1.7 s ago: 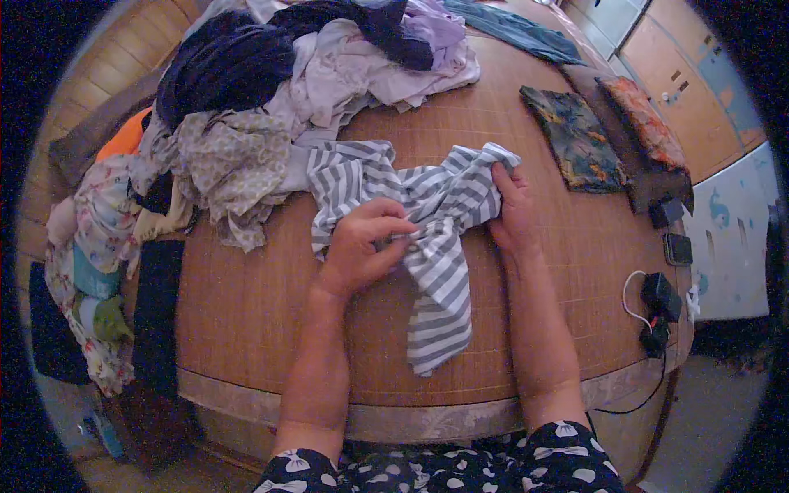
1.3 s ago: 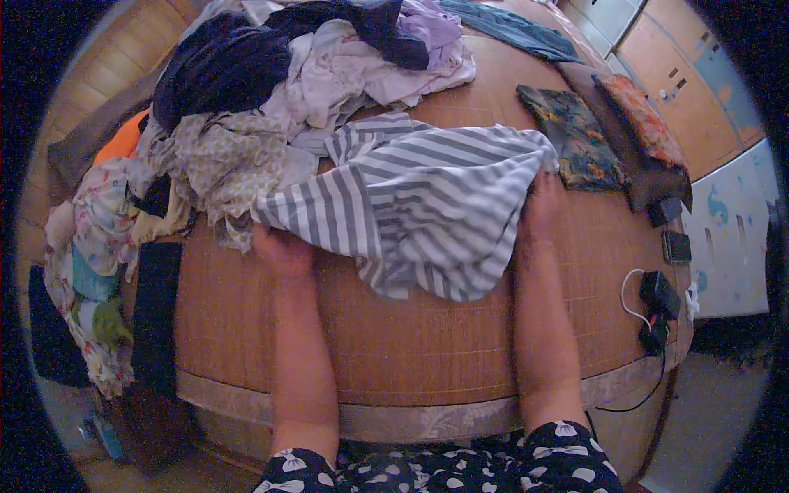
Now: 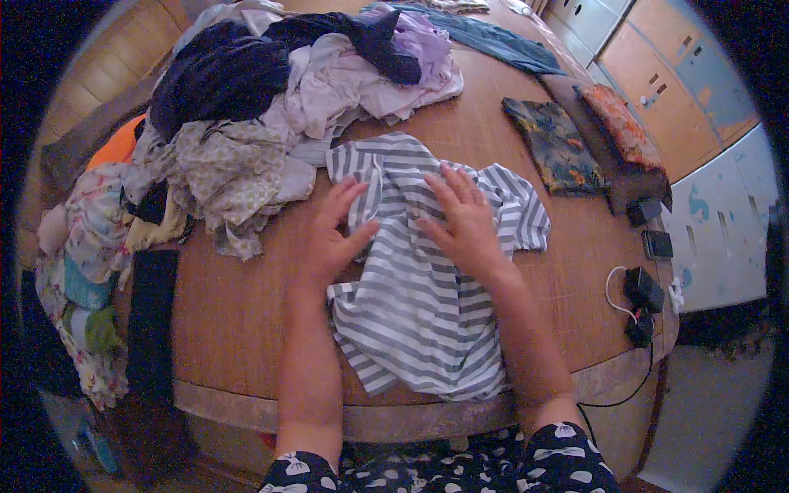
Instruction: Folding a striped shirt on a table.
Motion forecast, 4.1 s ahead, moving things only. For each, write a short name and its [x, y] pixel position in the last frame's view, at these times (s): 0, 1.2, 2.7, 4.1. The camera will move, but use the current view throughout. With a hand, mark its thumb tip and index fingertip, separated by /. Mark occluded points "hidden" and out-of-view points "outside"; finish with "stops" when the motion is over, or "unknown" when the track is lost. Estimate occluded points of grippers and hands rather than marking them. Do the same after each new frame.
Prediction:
grey and white striped shirt: [419, 265] [428, 249] [432, 251] [423, 258]
left hand: [367, 223]/[358, 185] [382, 230]/[380, 216] [349, 214]/[341, 194] [275, 212]/[265, 198]
right hand: [420, 219]/[424, 192] [496, 153]/[498, 149] [414, 214]/[414, 192] [391, 301]/[375, 246]

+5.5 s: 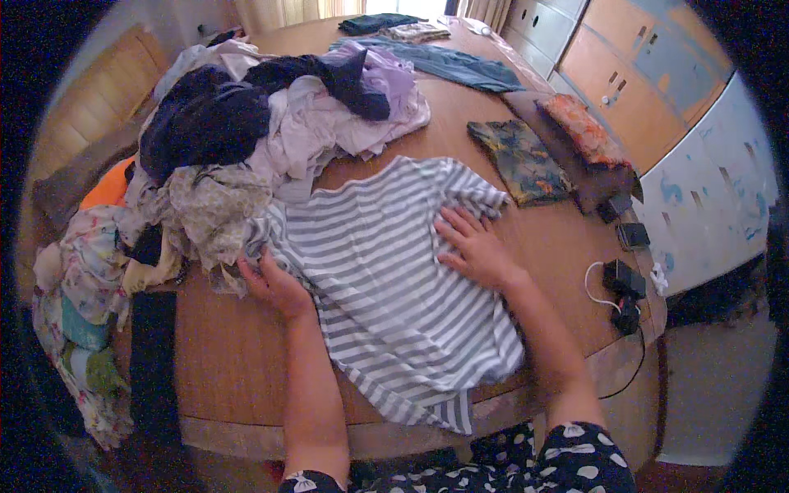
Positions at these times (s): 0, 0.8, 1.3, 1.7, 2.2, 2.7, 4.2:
grey and white striped shirt: [394, 281] [401, 274] [415, 278] [419, 282] [420, 278] [416, 281] [426, 280]
left hand: [260, 247]/[252, 243] [296, 235]/[284, 231] [245, 242]/[230, 243] [335, 246]/[313, 222] [344, 264]/[343, 237] [313, 256]/[311, 232] [333, 235]/[329, 230]
right hand: [442, 255]/[443, 221] [489, 241]/[493, 237] [519, 223]/[520, 219] [503, 239]/[507, 219] [541, 219]/[539, 210] [508, 235]/[512, 230] [536, 236]/[548, 220]

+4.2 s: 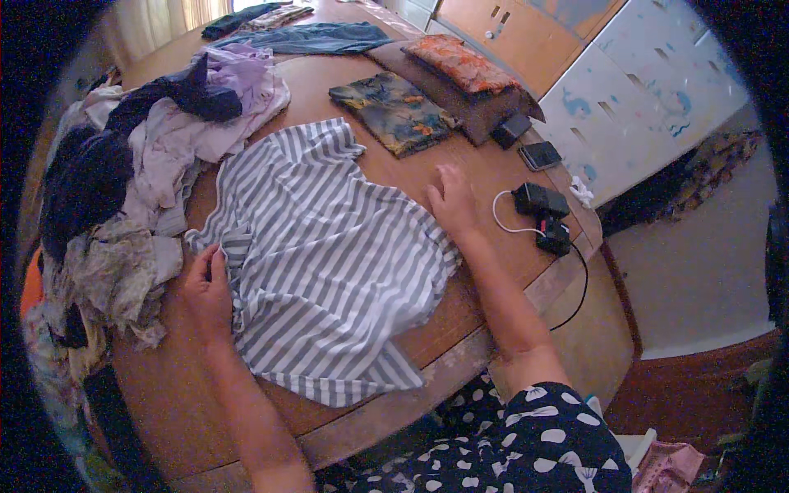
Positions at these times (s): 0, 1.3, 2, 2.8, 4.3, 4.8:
grey and white striped shirt: [323, 265] [314, 248] [334, 239] [316, 324] [320, 295] [311, 297]
beige patterned garment: [117, 274] [117, 274] [117, 274] [117, 274] [117, 274] [97, 269]
left hand: [216, 254]/[214, 249] [210, 259]/[207, 262] [225, 293]/[218, 285] [255, 279]/[237, 254] [235, 273]/[220, 244] [127, 311]/[125, 306]
right hand: [431, 184]/[440, 164] [409, 274]/[412, 260] [486, 295]/[491, 273] [353, 251]/[341, 218] [378, 230]/[367, 202] [277, 322]/[256, 295]

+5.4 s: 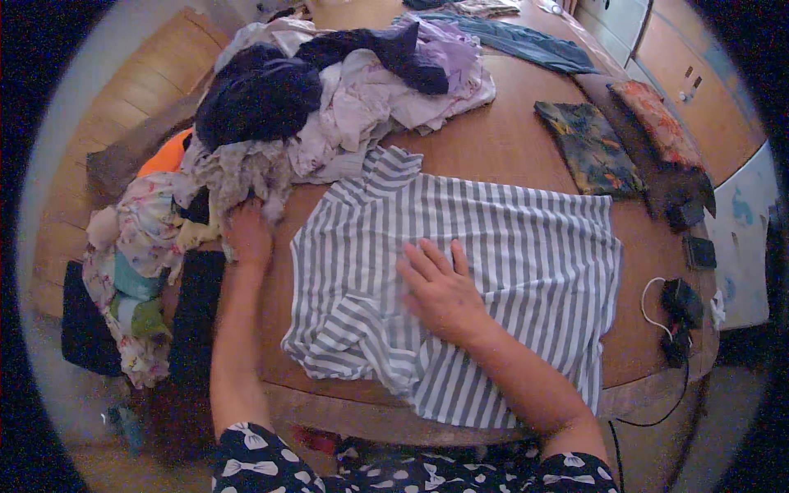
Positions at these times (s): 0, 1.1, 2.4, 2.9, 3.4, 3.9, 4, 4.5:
grey and white striped shirt: [456, 290] [477, 292] [454, 294] [438, 295] [433, 296] [445, 294] [449, 292] [466, 291]
left hand: [264, 216]/[263, 204] [381, 203]/[393, 179] [399, 309]/[381, 268] [402, 263]/[397, 234] [408, 255]/[404, 223] [397, 250]/[380, 212] [397, 249]/[380, 211] [424, 225]/[415, 194]
right hand: [413, 294]/[407, 265] [408, 292]/[403, 263] [374, 214]/[371, 184] [355, 170]/[364, 156] [347, 145]/[346, 135] [472, 189]/[474, 173] [541, 192]/[543, 178] [592, 191]/[591, 177]

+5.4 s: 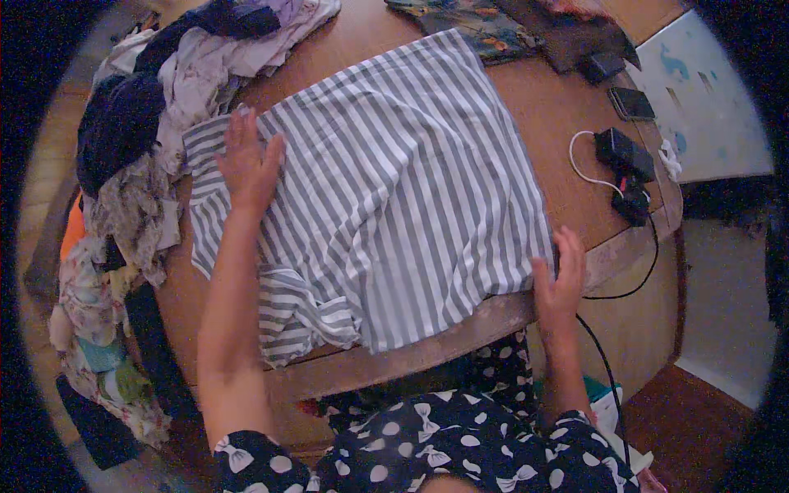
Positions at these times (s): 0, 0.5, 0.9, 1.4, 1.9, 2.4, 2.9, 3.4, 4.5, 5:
grey and white striped shirt: [376, 197] [374, 203] [373, 218] [362, 219] [368, 207] [373, 201] [370, 198] [367, 202] [415, 179] [414, 178]
left hand: [278, 138]/[257, 111] [303, 332]/[286, 280] [271, 387]/[267, 372] [271, 308]/[254, 275] [281, 283]/[263, 245] [336, 257]/[321, 209] [335, 242]/[322, 196] [456, 117]/[449, 88] [446, 36]/[448, 36] [481, 208]/[501, 167]
right hand: [544, 254]/[555, 234] [552, 259]/[565, 255] [602, 247]/[604, 245] [558, 226]/[566, 196] [445, 182]/[450, 140] [512, 139]/[517, 117] [516, 133]/[504, 106] [446, 179]/[437, 166] [568, 270]/[575, 253] [575, 265]/[580, 249]

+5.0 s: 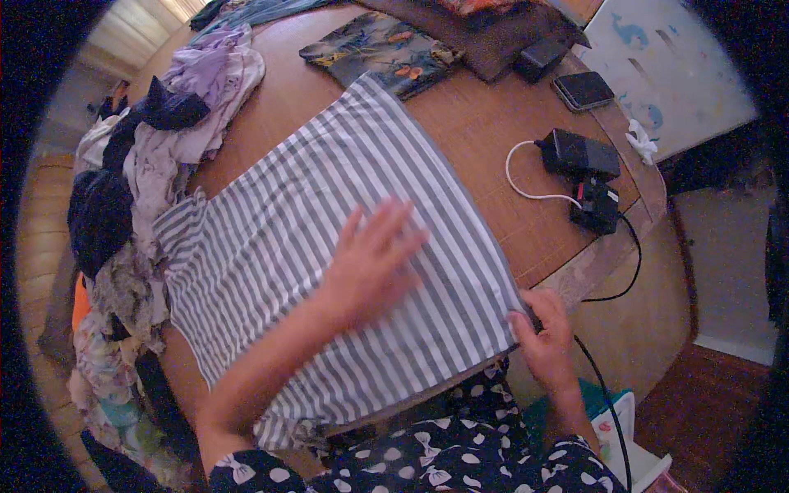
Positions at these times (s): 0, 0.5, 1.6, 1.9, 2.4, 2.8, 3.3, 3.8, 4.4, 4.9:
grey and white striped shirt: [333, 259] [330, 264] [333, 269] [323, 278] [319, 287] [316, 282] [298, 291] [289, 298] [310, 289] [310, 286]
left hand: [407, 274]/[420, 230] [403, 290]/[398, 237] [369, 384]/[365, 354] [320, 438]/[311, 419] [293, 427]/[289, 414] [211, 359]/[193, 344] [197, 363]/[197, 367] [190, 341]/[188, 343] [273, 384]/[253, 353] [281, 394]/[261, 360]
right hand: [518, 315]/[523, 297] [525, 299]/[524, 291] [500, 296]/[501, 269] [483, 275]/[488, 231] [488, 270]/[477, 262] [470, 218]/[472, 209] [462, 194]/[470, 193] [471, 192]/[480, 192] [470, 189]/[477, 184] [484, 299]/[496, 289]

